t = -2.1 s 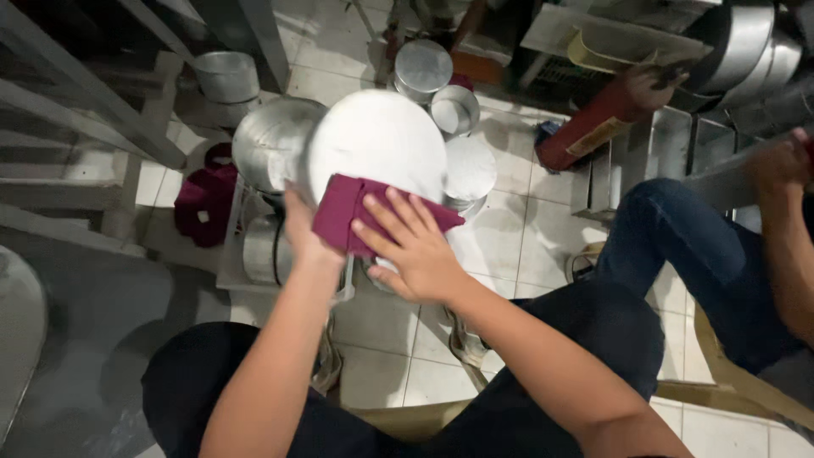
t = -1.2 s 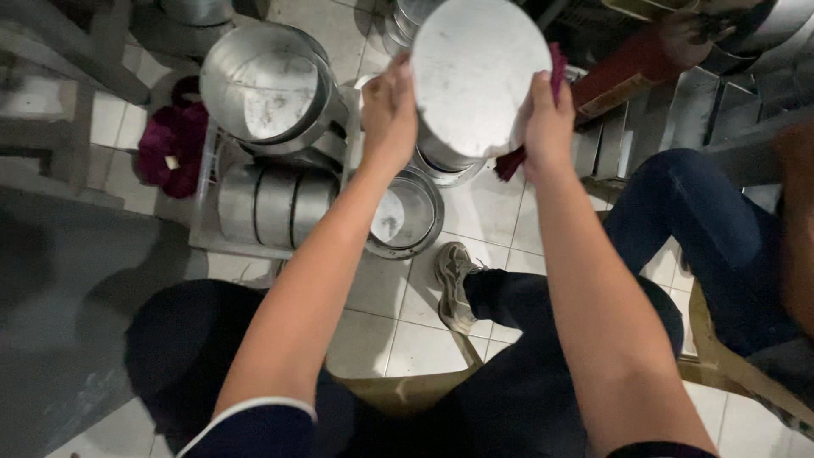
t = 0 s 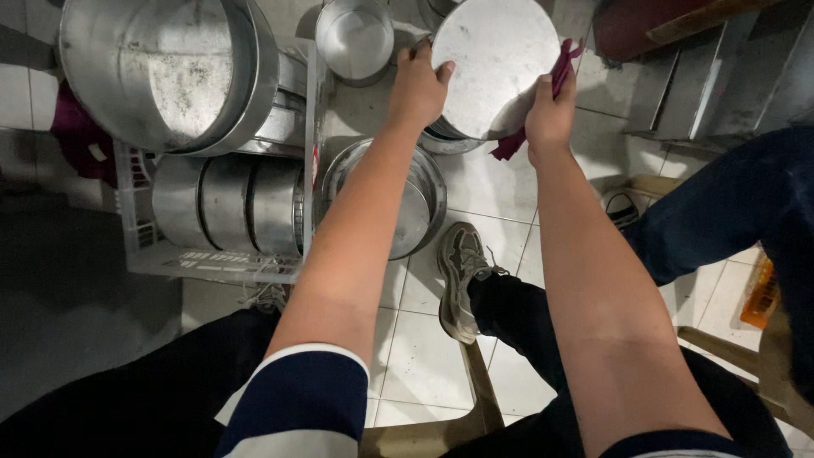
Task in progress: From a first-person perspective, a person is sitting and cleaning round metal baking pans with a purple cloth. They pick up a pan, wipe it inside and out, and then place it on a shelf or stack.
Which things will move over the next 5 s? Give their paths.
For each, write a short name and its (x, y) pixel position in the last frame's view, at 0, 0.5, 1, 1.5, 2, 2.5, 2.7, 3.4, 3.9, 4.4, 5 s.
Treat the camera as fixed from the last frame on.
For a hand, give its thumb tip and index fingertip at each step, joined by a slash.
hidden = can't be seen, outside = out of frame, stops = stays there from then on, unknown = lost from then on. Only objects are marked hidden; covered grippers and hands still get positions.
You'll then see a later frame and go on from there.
purple cloth: (547, 92) (528, 97) (532, 107) (580, 113) outside (477, 100) (461, 160) (487, 113) outside (361, 145) (299, 290)
round metal baking pan: (493, 66) (475, 60) (471, 59) hidden hidden hidden hidden hidden hidden hidden hidden
large round metal pan with stained interior: (159, 64) (159, 64) (159, 64) (159, 64) (159, 64) (159, 64) (159, 64) (129, 64) outside (178, 310) (151, 372)
left hand: (450, 61)/(425, 40) (432, 73)/(413, 58) (427, 84)/(403, 51) (437, 160)/(422, 112) (402, 268)/(404, 229) (363, 329)/(348, 274) (296, 169)/(282, 147) (196, 100)/(204, 99) outside/(43, 167) (250, 287)/(261, 267) (206, 292)/(227, 319)
right hand: (552, 75)/(567, 61) (539, 89)/(546, 73) (552, 100)/(559, 94) (626, 110)/(637, 113) outside (563, 65)/(534, 30) (507, 113)/(498, 93) (538, 78)/(519, 40) (587, 25)/(575, 27) (406, 211)/(397, 131) (314, 351)/(281, 275)

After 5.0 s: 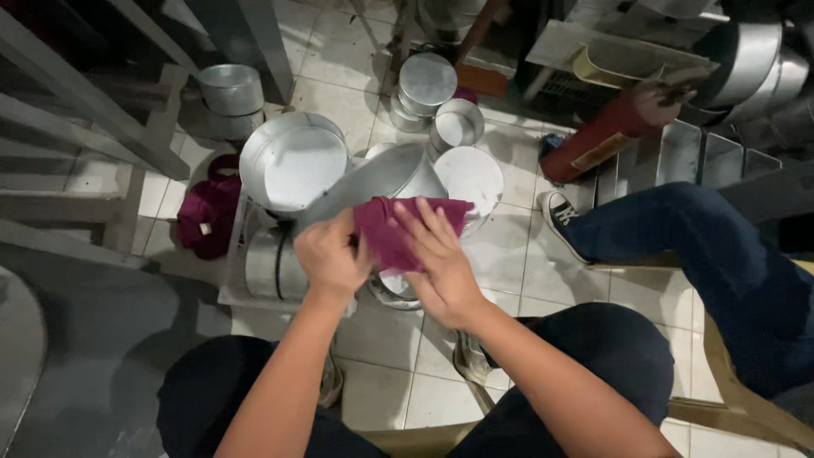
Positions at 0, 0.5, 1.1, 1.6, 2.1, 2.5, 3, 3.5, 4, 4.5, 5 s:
purple cloth: (397, 229) (474, 158) (418, 198) (387, 225) (462, 167) (449, 171) (379, 236) (412, 207) (458, 253) (479, 179) (416, 186)
large round metal pan with stained interior: (375, 197) (413, 226) (388, 239) (353, 201) (380, 205) (381, 212) (391, 200) (386, 225) (393, 207) (427, 236) (390, 226)
left hand: (363, 213)/(360, 241) (316, 203)/(308, 247) (379, 214)/(364, 239) (348, 194)/(346, 249) (356, 200)/(348, 251) (354, 198)/(349, 254) (353, 195)/(354, 237) (342, 194)/(352, 235) (316, 205)/(316, 208) (384, 222)/(371, 235) (359, 200)/(340, 238)
right hand: (400, 268)/(388, 222) (491, 173)/(470, 171) (429, 212)/(433, 191) (413, 243)/(393, 211) (454, 195)/(458, 171) (441, 208)/(444, 179) (379, 277)/(363, 239) (408, 246)/(405, 202) (474, 182)/(452, 189) (484, 179)/(475, 189) (441, 223)/(428, 191)

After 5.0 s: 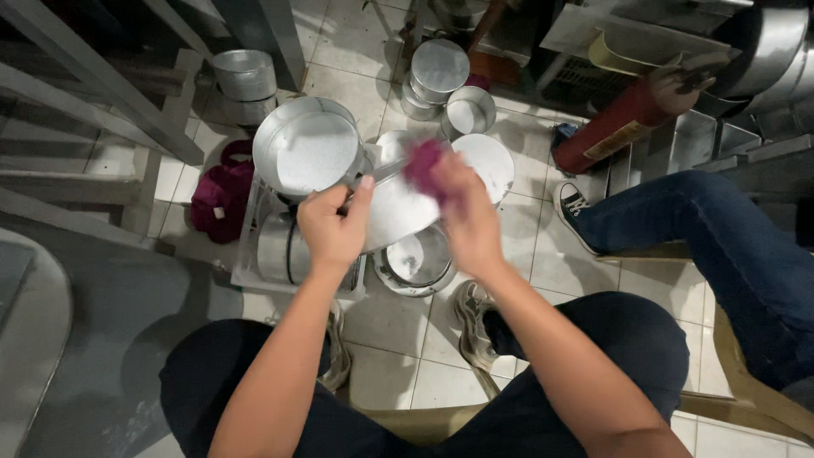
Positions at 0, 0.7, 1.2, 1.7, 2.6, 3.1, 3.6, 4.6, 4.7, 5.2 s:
purple cloth: (427, 168) (455, 167) (456, 141) (412, 198) (498, 142) (476, 237) (471, 266) (436, 219) (444, 240) (466, 191)
large round metal pan with stained interior: (401, 206) (410, 193) (403, 179) (389, 158) (436, 196) (425, 183) (436, 163) (419, 161) (424, 168) (425, 201)
left hand: (370, 182)/(351, 220) (363, 182)/(368, 223) (320, 164)/(357, 174) (297, 165)/(334, 166) (368, 185)/(378, 222) (321, 164)/(338, 192) (354, 186)/(373, 185) (373, 187)/(335, 135) (381, 193)/(350, 144) (385, 182)/(367, 143)
right hand: (451, 204)/(438, 173) (446, 204)/(475, 158) (456, 183)/(465, 141) (415, 234)/(405, 192) (511, 163)/(502, 145) (500, 167)/(489, 152) (513, 160)/(486, 158) (414, 232)/(420, 227) (402, 246)/(404, 255) (450, 216)/(449, 198)

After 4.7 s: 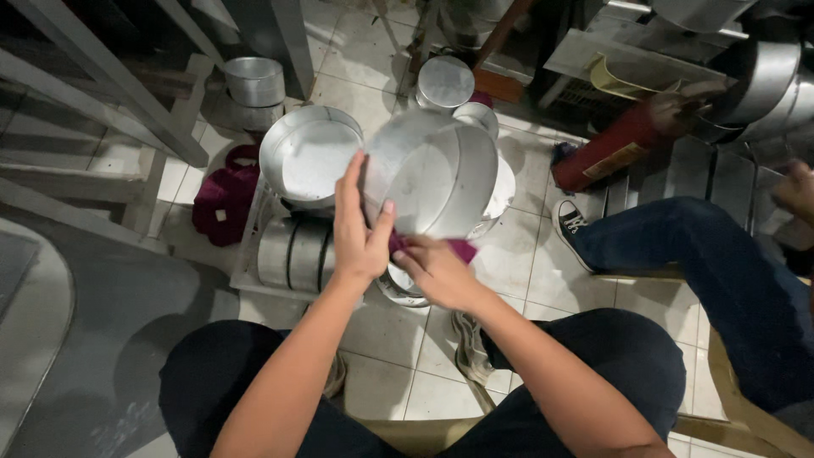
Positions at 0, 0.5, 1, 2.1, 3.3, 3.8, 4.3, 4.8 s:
purple cloth: (445, 249) (468, 203) (469, 212) (472, 197) (450, 182) (438, 212) (434, 214) (444, 191)
large round metal pan with stained interior: (429, 178) (428, 210) (448, 241) (465, 240) (447, 203) (451, 214) (447, 221) (440, 218)
left hand: (387, 200)/(358, 152) (392, 190)/(375, 152) (419, 206)/(403, 181) (438, 223)/(422, 191) (391, 177)/(382, 150) (405, 196)/(399, 162) (402, 201)/(400, 164) (409, 205)/(400, 163)
right hand: (404, 253)/(405, 263) (451, 227)/(450, 209) (451, 226)/(455, 196) (514, 183)/(498, 178) (432, 219)/(435, 202) (408, 254)/(400, 236) (406, 245)/(399, 224) (448, 220)/(453, 196)

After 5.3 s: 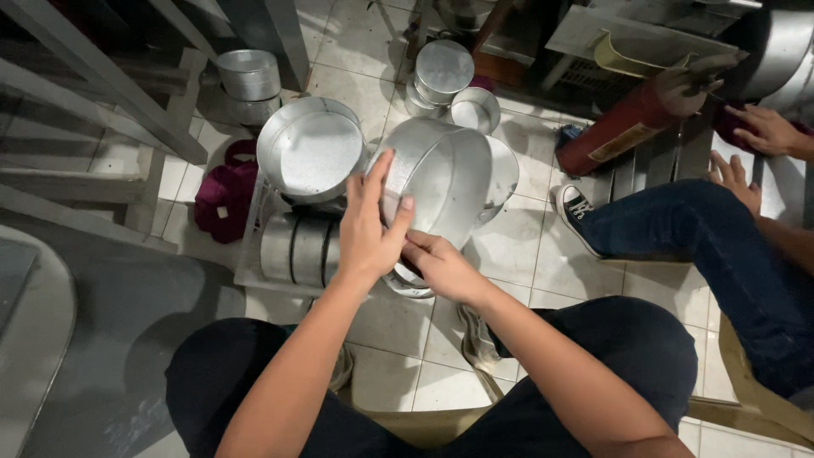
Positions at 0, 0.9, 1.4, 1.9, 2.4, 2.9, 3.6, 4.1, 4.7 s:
purple cloth: (443, 181) (438, 180) (445, 183) (440, 185) (451, 188) (506, 235) (615, 252) (594, 256) (609, 268)
large round metal pan with stained interior: (430, 188) (440, 188) (444, 191) (433, 185) (419, 152) (441, 157) (557, 176) (530, 196) (547, 228)
stack of nested round metal pans: (412, 273) (412, 273) (412, 273) (412, 273) (412, 273) (412, 273) (415, 250) stops
left hand: (408, 196)/(386, 149) (391, 185)/(374, 147) (399, 195)/(380, 155) (377, 184)/(364, 144) (358, 182)/(337, 140) (359, 187)/(347, 157) (408, 262)/(383, 251) (408, 309)/(401, 282) (396, 277)/(395, 278)
right hand: (396, 247)/(384, 251) (445, 206)/(447, 190) (452, 204)/(455, 193) (454, 207)/(452, 193) (456, 214)/(447, 204) (511, 165)/(506, 164) (625, 204)/(635, 200) (599, 218)/(603, 227) (610, 236)/(614, 230)

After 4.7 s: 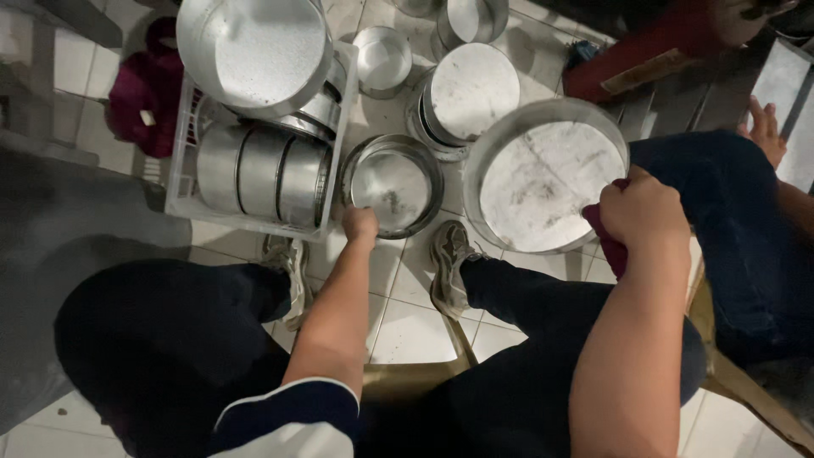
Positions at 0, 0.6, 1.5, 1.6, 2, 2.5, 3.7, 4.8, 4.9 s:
purple cloth: (608, 229) (505, 236) (426, 251) (425, 251) (425, 250) (422, 253) (463, 92) (395, 75) (353, 134)
large round metal pan with stained interior: (547, 177) (446, 199) (419, 192) (419, 194) (424, 192) (424, 192) hidden hidden hidden
large round metal pan with clean interior: (256, 48) (256, 48) (256, 48) (256, 48) (256, 48) (256, 48) (244, 38) (340, 136) (328, 132)
stack of nested round metal pans: (392, 187) (345, 140) (389, 189) (388, 191) (392, 188) (393, 186) (372, 215) stops
left hand: (365, 210)/(364, 210) (322, 171)/(306, 167) (353, 213)/(343, 208) (353, 214)/(343, 211) (361, 209)/(347, 205) (357, 204)/(341, 197) (317, 127)/(301, 100) (308, 124)/(310, 121) (311, 135)/(306, 133)
right hand: (619, 194)/(623, 184) (493, 199)/(497, 199) (421, 212)/(432, 207) (421, 211)/(436, 206) (435, 235)/(440, 241) (421, 237)/(434, 247) (513, 53)/(490, 54) (371, 130)/(382, 75) (373, 194)/(330, 114)

